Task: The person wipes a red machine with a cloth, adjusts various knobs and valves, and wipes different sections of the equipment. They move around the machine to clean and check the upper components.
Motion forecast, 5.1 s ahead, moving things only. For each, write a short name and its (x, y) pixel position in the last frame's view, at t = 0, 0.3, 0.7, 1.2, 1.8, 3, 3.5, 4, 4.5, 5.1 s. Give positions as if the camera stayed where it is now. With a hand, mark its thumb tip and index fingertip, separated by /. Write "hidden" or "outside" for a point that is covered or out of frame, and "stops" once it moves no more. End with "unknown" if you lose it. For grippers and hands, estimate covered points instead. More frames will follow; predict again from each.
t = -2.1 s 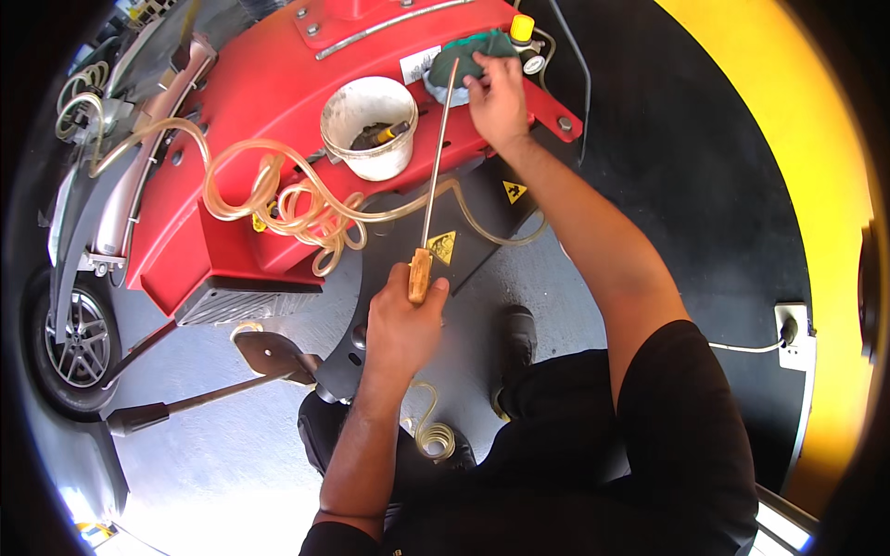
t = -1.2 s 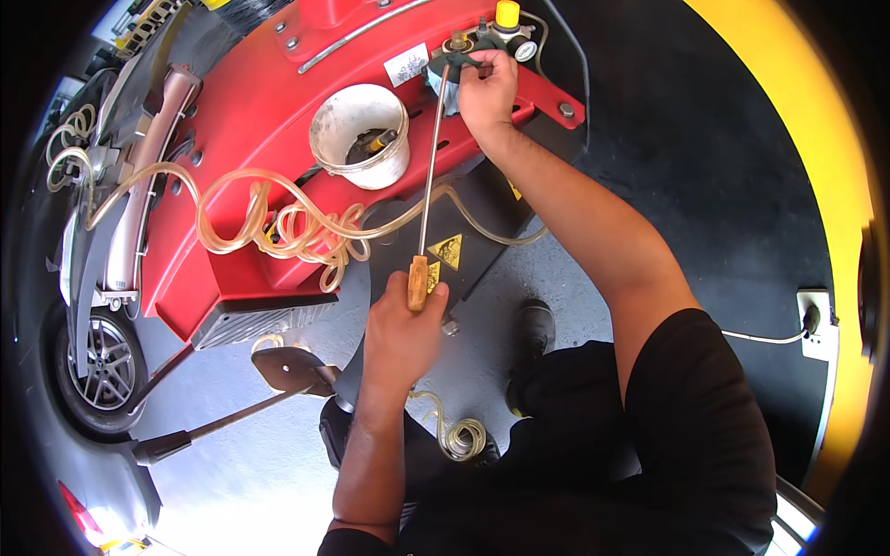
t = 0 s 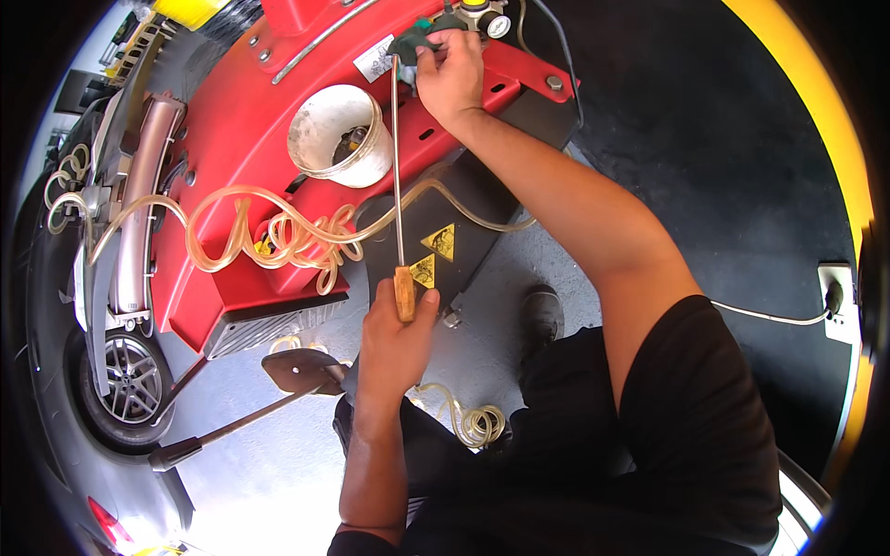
green and black cloth: (417, 44) (443, 75) (423, 49) (457, 31) (434, 35) (444, 71) (566, 51) (626, 113) (578, 125) (473, 95)
air blow gun with orange handle and long metal nozzle: (403, 279) (405, 283) (407, 301) (412, 296) (417, 300) (415, 307) (516, 317) (499, 311) (511, 274) (463, 276)
left hand: (432, 293)/(411, 287) (433, 295)/(412, 291) (433, 313)/(409, 324) (437, 308)/(413, 306) (444, 311)/(415, 315) (438, 320)/(416, 313) (502, 344)/(492, 300) (503, 339)/(483, 304) (520, 300)/(493, 288) (482, 300)/(456, 289)
right hand: (420, 48)/(430, 40) (451, 83)/(454, 71) (405, 90)/(396, 79) (471, 42)/(473, 23) (409, 69)/(406, 48) (450, 87)/(447, 68) (583, 61)/(576, 42) (648, 118)/(637, 98) (614, 105)/(597, 100) (492, 56)/(477, 62)

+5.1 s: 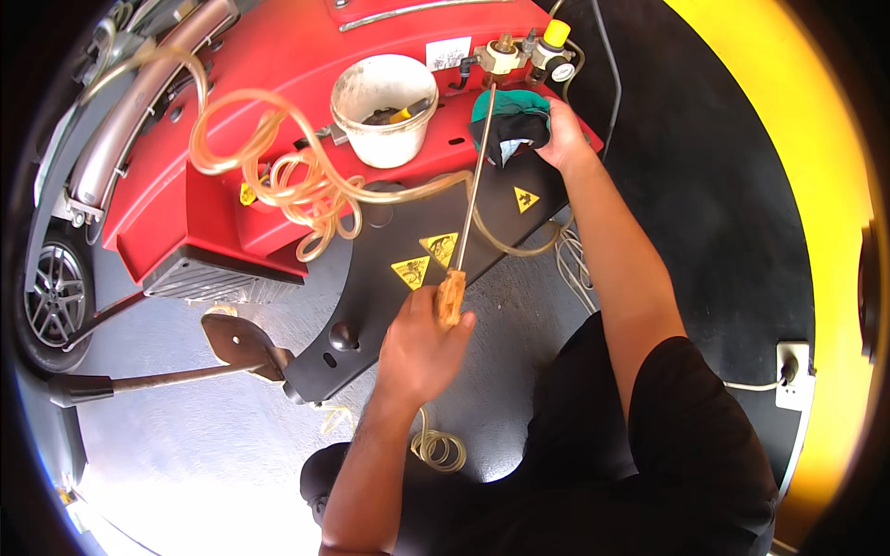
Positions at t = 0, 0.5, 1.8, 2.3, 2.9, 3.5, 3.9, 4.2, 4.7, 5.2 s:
green and black cloth: (509, 122) (530, 114) (499, 119) (524, 140) stops
air blow gun with orange handle and long metal nozzle: (453, 286) (448, 283) (452, 285) (455, 284) (471, 283) (477, 285) stops
left hand: (468, 315)/(440, 298) (467, 309)/(441, 288) (469, 309)/(445, 294) (473, 312)/(446, 294) (489, 308)/(454, 293) (491, 310)/(458, 292) (494, 312)/(459, 293) (493, 313)/(457, 295) (492, 310)/(460, 290) (496, 309)/(461, 288)
right hand: (535, 96)/(520, 96) (538, 96)/(519, 93) (509, 101)/(509, 86) (534, 112)/(532, 112) (526, 89)/(529, 82) (524, 85)/(536, 83) stops

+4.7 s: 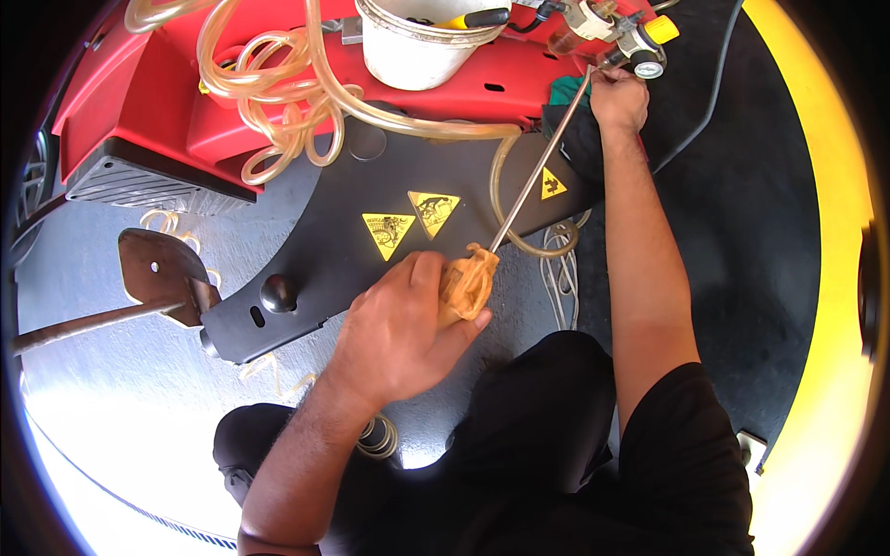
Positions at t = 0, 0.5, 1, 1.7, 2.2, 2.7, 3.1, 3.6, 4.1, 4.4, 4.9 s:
air blow gun with orange handle and long metal nozzle: (471, 277) (475, 276) (473, 278) (474, 275) (478, 278) (476, 281) (476, 290) (477, 300) (467, 297) (463, 298) (476, 296)
left hand: (476, 312)/(442, 273) (481, 312)/(444, 272) (478, 312)/(442, 272) (479, 311)/(442, 270) (479, 315)/(444, 273) (468, 311)/(443, 268) (464, 322)/(442, 276) (462, 335)/(441, 290) (461, 327)/(438, 277) (464, 329)/(439, 281) (482, 334)/(450, 287)

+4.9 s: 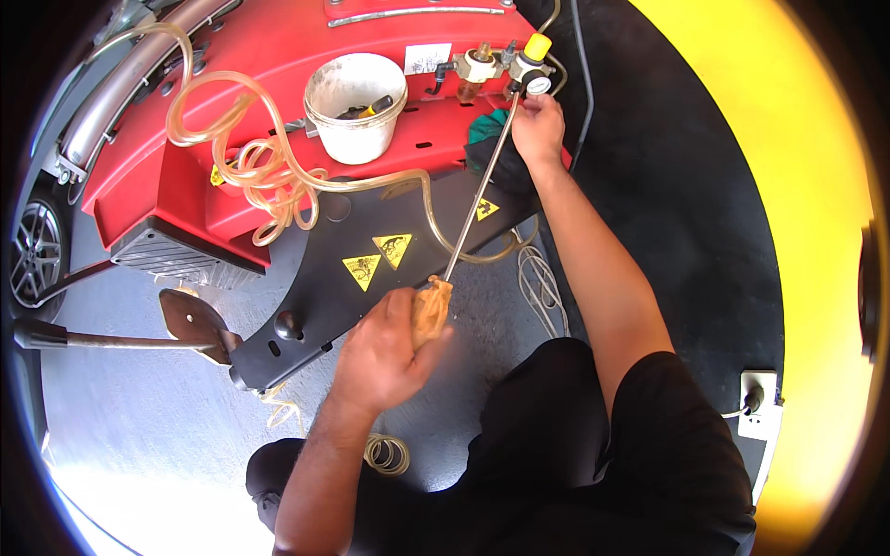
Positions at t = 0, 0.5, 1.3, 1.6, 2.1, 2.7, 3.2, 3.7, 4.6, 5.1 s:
green and black cloth: (496, 147) (496, 147) (496, 147) (496, 147) (496, 147) (496, 147) (487, 137) (508, 103) (535, 84) (520, 83)
air blow gun with orange handle and long metal nozzle: (434, 303) (444, 292) (440, 292) (438, 290) (439, 290) (438, 290) (427, 288) (421, 284) (442, 274) (443, 279)
left hand: (445, 332)/(413, 301) (449, 321)/(415, 298) (447, 320)/(411, 290) (445, 320)/(409, 287) (444, 320)/(409, 289) (446, 320)/(408, 292) (437, 318)/(399, 294) (429, 314)/(391, 285) (453, 304)/(421, 281) (461, 308)/(429, 276)
right hand: (516, 104)/(527, 101) (521, 46)/(526, 40) (523, 46)/(530, 42) (525, 46)/(532, 41) (524, 48)/(531, 44) (525, 47)/(530, 41) (496, 162)/(510, 143) (515, 88)/(521, 91) (545, 85)/(541, 81) (518, 85)/(533, 70)

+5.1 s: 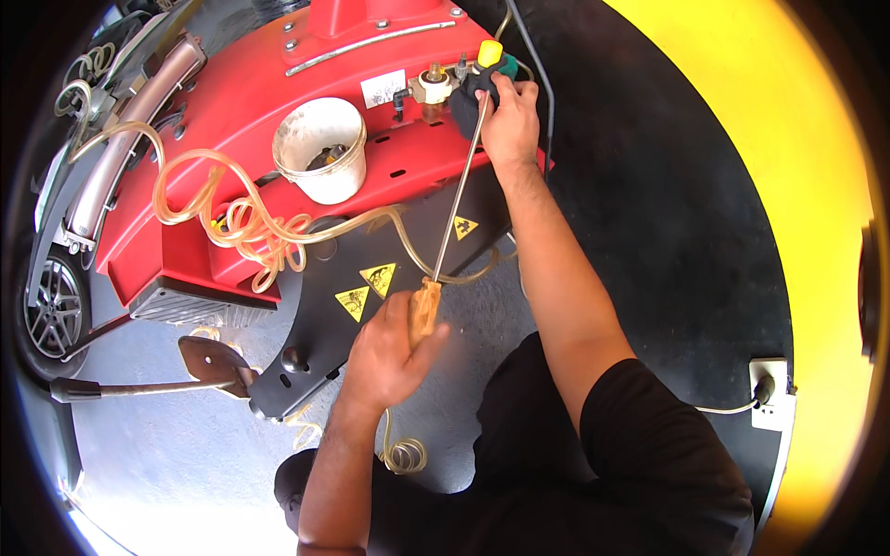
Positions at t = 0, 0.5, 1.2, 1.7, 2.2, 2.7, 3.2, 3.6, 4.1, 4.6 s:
green and black cloth: (478, 95) (491, 88) (465, 85) (516, 97) (501, 133) (486, 123) (434, 128) (415, 142) (407, 147) (432, 133)
air blow gun with orange handle and long metal nozzle: (427, 302) (431, 304) (427, 314) (440, 322) (423, 321) (431, 315) (425, 310) (404, 318) (412, 314) (411, 315)
left hand: (446, 328)/(415, 300) (445, 331)/(412, 306) (446, 342)/(408, 326) (447, 350)/(411, 341) (440, 347)/(404, 337) (443, 335)/(409, 337) (440, 332)/(408, 335) (421, 342)/(389, 342) (428, 336)/(396, 339) (427, 335)/(394, 342)
right hand: (483, 94)/(495, 76) (499, 89)/(508, 66) (480, 92)/(483, 71) (523, 82)/(525, 71) (523, 124)/(521, 107) (498, 115)/(489, 94) (444, 124)/(438, 113) (429, 118)/(426, 117) (446, 122)/(438, 118) (451, 120)/(448, 102)

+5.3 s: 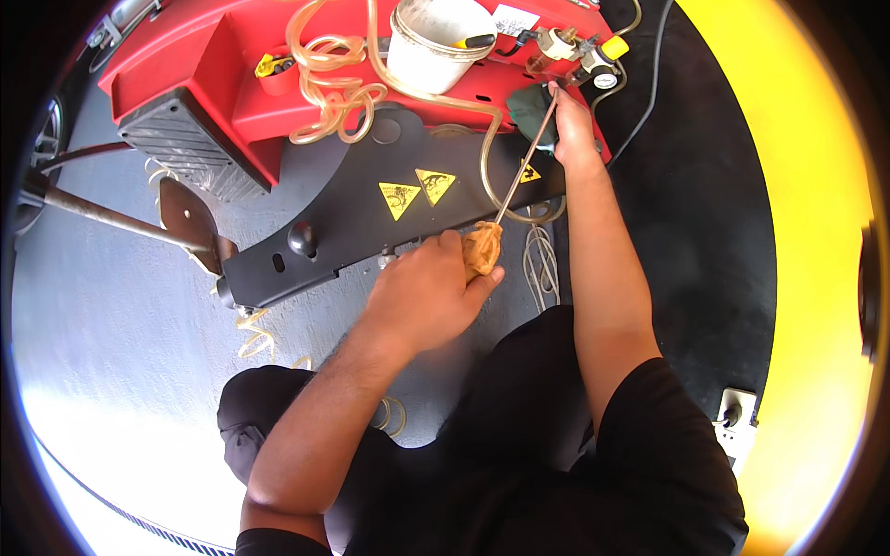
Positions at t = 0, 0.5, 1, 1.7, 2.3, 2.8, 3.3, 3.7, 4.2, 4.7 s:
green and black cloth: (533, 114) (536, 122) (539, 95) (523, 97) (523, 89) (623, 47) (576, 46) (551, 56) (545, 59) (528, 60)
air blow gun with orange handle and long metal nozzle: (484, 243) (488, 255) (464, 255) (467, 249) (468, 233) (480, 230) (484, 224) (484, 220) (467, 234) (454, 227)
left hand: (490, 272)/(442, 261) (492, 284)/(445, 272) (473, 284)/(422, 271) (479, 277)/(431, 264) (484, 260)/(434, 252) (490, 256)/(443, 244) (498, 254)/(447, 243) (504, 248)/(451, 241) (484, 259)/(434, 255) (474, 255)/(425, 249)
right hand: (547, 82)/(538, 92) (546, 103)/(551, 92) (554, 85)/(540, 75) (544, 89)/(531, 67) (546, 68)/(533, 64) (621, 46)/(633, 40) (574, 53)/(580, 34) (565, 56)/(569, 39) (540, 72)/(552, 49) (542, 62)/(550, 53)

